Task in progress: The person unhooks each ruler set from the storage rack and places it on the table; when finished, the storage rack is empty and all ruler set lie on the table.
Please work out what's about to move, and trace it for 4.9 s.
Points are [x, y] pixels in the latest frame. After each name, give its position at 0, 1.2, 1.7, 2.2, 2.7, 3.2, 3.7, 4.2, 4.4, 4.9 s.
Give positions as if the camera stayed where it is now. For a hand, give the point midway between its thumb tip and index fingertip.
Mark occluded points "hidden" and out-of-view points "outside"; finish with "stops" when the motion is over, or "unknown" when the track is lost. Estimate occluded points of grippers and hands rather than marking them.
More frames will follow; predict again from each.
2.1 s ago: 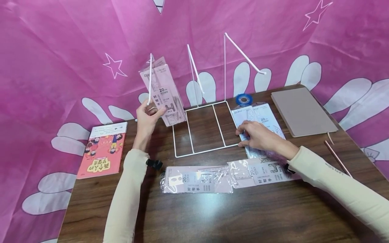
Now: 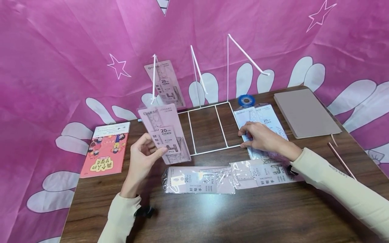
pink packaged ruler set: [165, 134] [134, 133] [133, 142] [135, 146] [139, 146] [144, 144] stops
pink packaged ruler set: [165, 85] [165, 85] [165, 85] [165, 85] [165, 85] [165, 85] [165, 85] [170, 84] [172, 84] [174, 89]
left hand: [167, 144] [135, 142] [130, 148] [131, 147] [131, 146] [143, 128] [161, 102] [169, 97] [171, 97] [170, 103]

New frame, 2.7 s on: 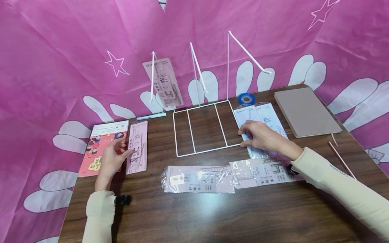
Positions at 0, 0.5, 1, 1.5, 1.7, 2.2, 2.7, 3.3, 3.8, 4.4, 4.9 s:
pink packaged ruler set: [163, 84] [163, 84] [163, 84] [163, 84] [164, 83] [164, 90] [163, 100] [162, 109] [162, 118] [161, 128] [160, 133]
left hand: [129, 145] [142, 127] [160, 101] [168, 95] [170, 95] [169, 102] [167, 112] [166, 122] [166, 130] [165, 140] [165, 144]

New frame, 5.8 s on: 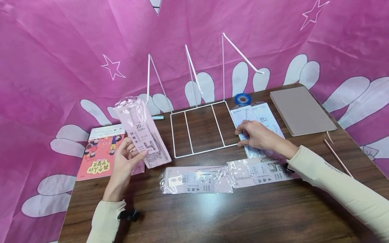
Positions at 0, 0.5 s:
pink packaged ruler set: [143, 134] [152, 138]

